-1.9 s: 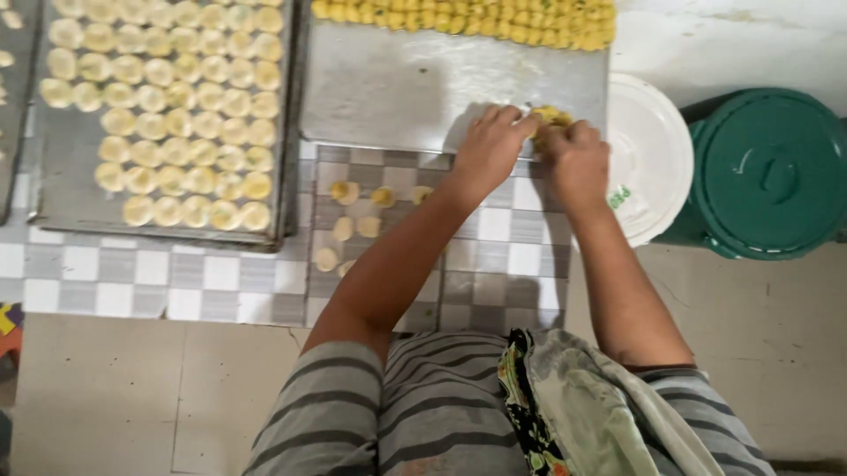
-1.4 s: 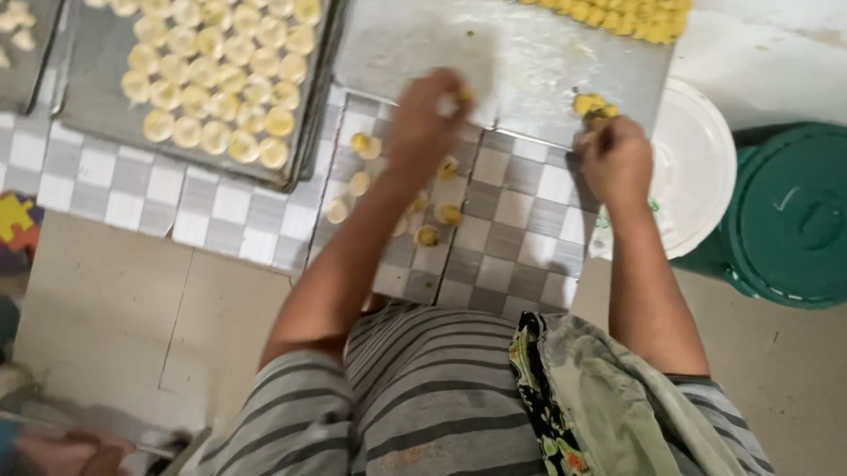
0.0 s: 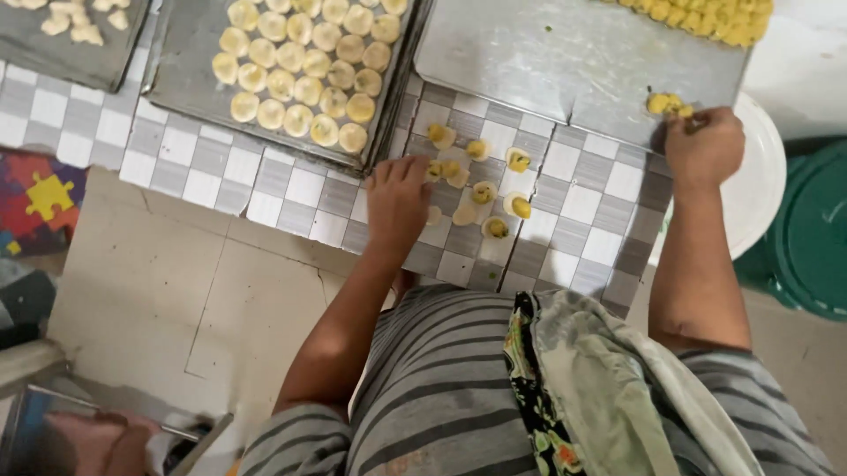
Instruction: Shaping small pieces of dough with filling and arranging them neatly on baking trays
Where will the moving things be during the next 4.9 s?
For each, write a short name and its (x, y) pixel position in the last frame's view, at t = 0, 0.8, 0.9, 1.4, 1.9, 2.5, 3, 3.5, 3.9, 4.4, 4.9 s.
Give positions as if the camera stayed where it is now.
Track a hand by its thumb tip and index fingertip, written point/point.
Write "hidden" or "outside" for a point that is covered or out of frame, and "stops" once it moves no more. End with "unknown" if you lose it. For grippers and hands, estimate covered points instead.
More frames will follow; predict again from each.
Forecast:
dough round with yellow filling: (431, 216) (431, 216) (431, 216) (431, 216) (431, 216) (431, 216) (431, 216) (401, 197) (393, 214) (384, 224) (396, 232)
yellow filling piece: hidden hidden hidden hidden hidden (658, 104) (423, 188) (401, 196) (392, 213) (385, 223) (392, 234)
yellow filling piece: hidden hidden hidden (674, 119) (422, 214) stops
yellow filling piece: (688, 116) (485, 202) (459, 214) stops
left hand: (426, 184)/(423, 159) (386, 191)/(380, 162) (383, 199)/(378, 171) (388, 210)/(382, 183) (386, 208)/(379, 183) (374, 221)/(369, 197) (356, 229)/(347, 202) (345, 227)/(341, 199) (380, 232)/(388, 194) (368, 235)/(371, 217) (390, 247)/(393, 220)
right hand: (676, 117)/(695, 122) (458, 217)/(460, 215) (470, 210)/(471, 207) (683, 118)/(688, 111) (426, 218)/(425, 210) (665, 112)/(667, 94) (422, 204)/(413, 183) (401, 209)/(406, 193) (392, 228)/(394, 210) (382, 227)/(392, 211) (402, 233)/(418, 214)

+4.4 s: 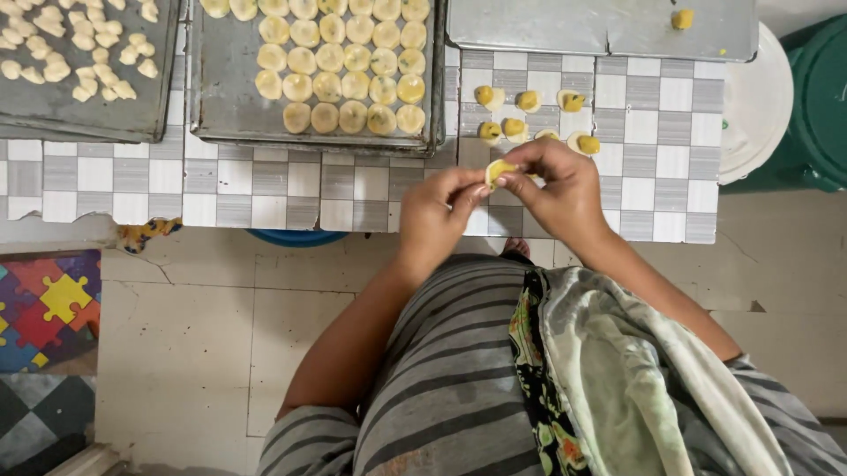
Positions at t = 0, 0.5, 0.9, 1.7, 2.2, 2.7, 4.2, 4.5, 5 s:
dough round with yellow filling: (499, 172) (521, 172) (581, 159) (734, 111) (768, 121) (772, 121) (699, 127) (693, 130) (687, 132)
yellow filling piece: (500, 171) (517, 176) (583, 164) hidden hidden hidden hidden hidden hidden
left hand: (486, 188)/(485, 169) (521, 187)/(523, 155) (576, 166)/(571, 139) (719, 123)/(717, 109) (738, 124)/(732, 112) (747, 124)/(732, 112) (673, 137)/(659, 160) (673, 140)/(657, 149) (665, 141)/(650, 146)
right hand: (496, 178)/(504, 158) (524, 174)/(533, 152) (596, 162)/(595, 137) (755, 123)/(772, 85) (773, 128)/(787, 103) (800, 129)/(794, 103) (681, 146)/(693, 117) (685, 145)/(687, 128) (677, 149)/(678, 123)

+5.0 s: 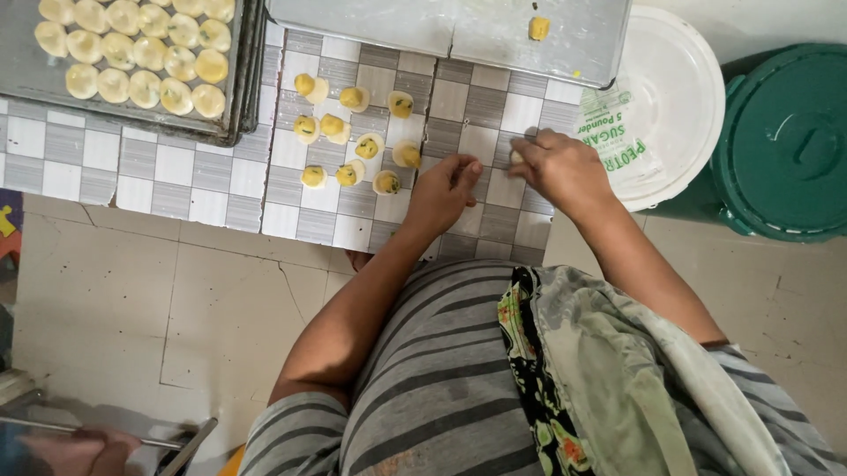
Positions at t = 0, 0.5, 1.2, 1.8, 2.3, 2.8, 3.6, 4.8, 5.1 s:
dough round with yellow filling: (517, 156) (518, 156) (518, 156) (517, 160) (520, 159) (517, 160) (477, 166) (13, 2) (13, 6)
left hand: (478, 165)/(478, 165) (473, 162)/(474, 163) (469, 159)/(470, 161) (469, 161)/(471, 161) (470, 164)/(469, 162) (470, 165)/(471, 161) (467, 197)/(466, 152) (8, 8)/outside (37, 33)/outside
right hand: (510, 173)/(512, 144) (510, 150)/(511, 113) (526, 157)/(513, 110) (513, 162)/(522, 144) (538, 150)/(535, 135) (518, 165)/(526, 142) (481, 179)/(478, 162) (326, 148)/(323, 119) (467, 178)/(484, 161)

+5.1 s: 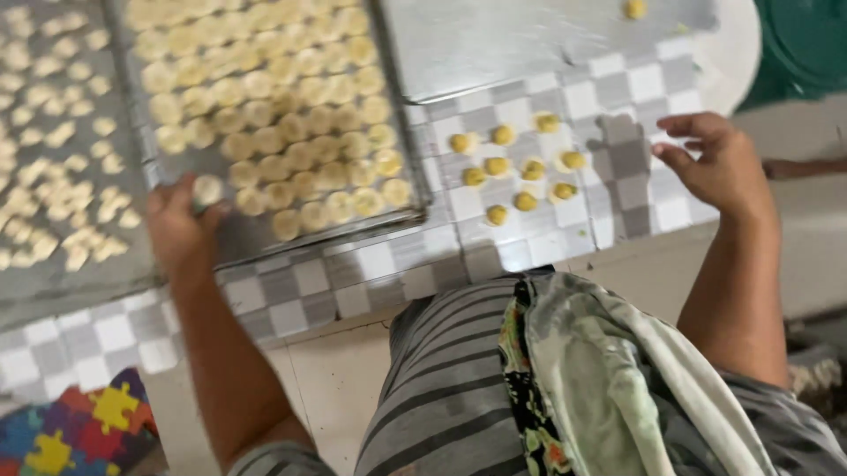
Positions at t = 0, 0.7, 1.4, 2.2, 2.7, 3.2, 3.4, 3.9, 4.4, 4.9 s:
dough round with yellow filling: (547, 123) (547, 123) (544, 133) (656, 107) (701, 118) (754, 119) (769, 119) (769, 98) (741, 102) (727, 110)
left hand: (225, 204)/(190, 173) (441, 177)/(418, 143) (545, 168)/(539, 127) (638, 134)/(633, 116) (685, 136)/(689, 115) (749, 134)/(749, 103) (754, 128)/(764, 107) (752, 121)/(758, 93) (725, 109)/(703, 98) (706, 114)/(698, 115)
right hand: (657, 150)/(661, 129) (640, 40)/(631, 26) (539, 144)/(543, 131) (643, 110)/(656, 91) (696, 114)/(705, 110) (750, 114)/(753, 96) (762, 104)/(770, 95) (772, 102)/(772, 86) (758, 102)/(756, 92) (756, 124)/(752, 103)

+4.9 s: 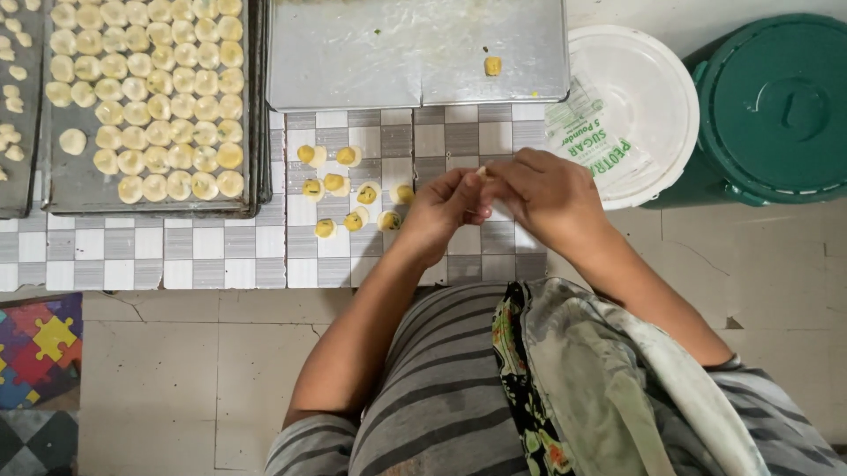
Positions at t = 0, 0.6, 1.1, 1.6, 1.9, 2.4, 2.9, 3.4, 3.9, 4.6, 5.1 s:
dough round with yellow filling: (483, 173) (490, 184) (496, 167) (493, 168) (492, 168) (497, 167) (464, 176) (149, 211) (74, 177) stops
left hand: (477, 174)/(491, 176) (475, 169)/(490, 188) (461, 164)/(473, 180) (457, 161)/(471, 174) (459, 164)/(470, 175) (466, 171)/(469, 173) (424, 208)/(412, 160) (101, 226)/(136, 221) (53, 196)/(22, 179) (57, 192)/(33, 169) (244, 205)/(205, 166)
right hand: (485, 189)/(486, 169) (479, 194)/(481, 170) (488, 182)/(492, 156) (457, 122)/(473, 75) (459, 125)/(472, 77) (493, 172)/(497, 154) (461, 185)/(454, 178) (270, 199)/(253, 180) (347, 214)/(346, 193) (411, 190)/(410, 182) (397, 206)/(398, 175)

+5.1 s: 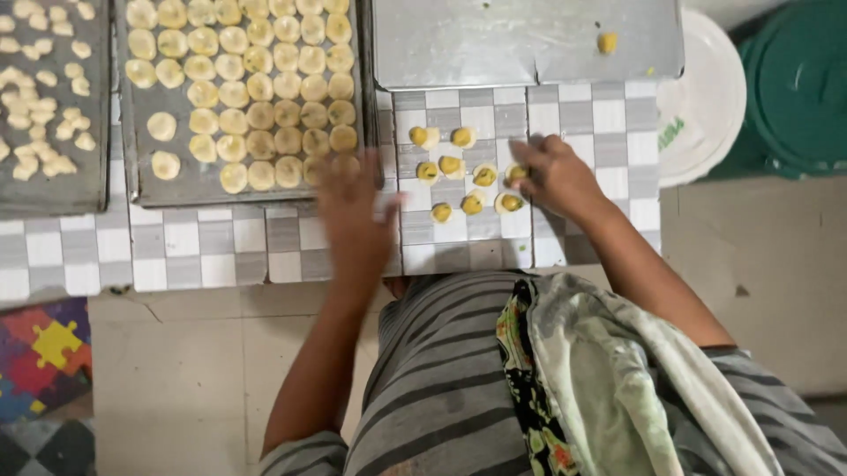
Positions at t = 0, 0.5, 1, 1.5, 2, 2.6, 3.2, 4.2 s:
dough round with yellow filling: (517, 175) (538, 187) (633, 161) (658, 152) (670, 159) (677, 162) (678, 142) (636, 159)
left hand: (402, 187)/(365, 147) (547, 208)/(536, 166) (636, 180)/(627, 150) (662, 166)/(650, 142) (677, 166)/(663, 143) (673, 167)/(667, 148) (662, 167)/(656, 124) (613, 153)/(609, 148)
right hand: (514, 185)/(515, 152) (541, 202)/(545, 178) (641, 169)/(650, 142) (677, 163)/(678, 120) (702, 156)/(685, 155) (715, 152)/(706, 129) (687, 147)/(686, 131) (658, 159)/(656, 150)

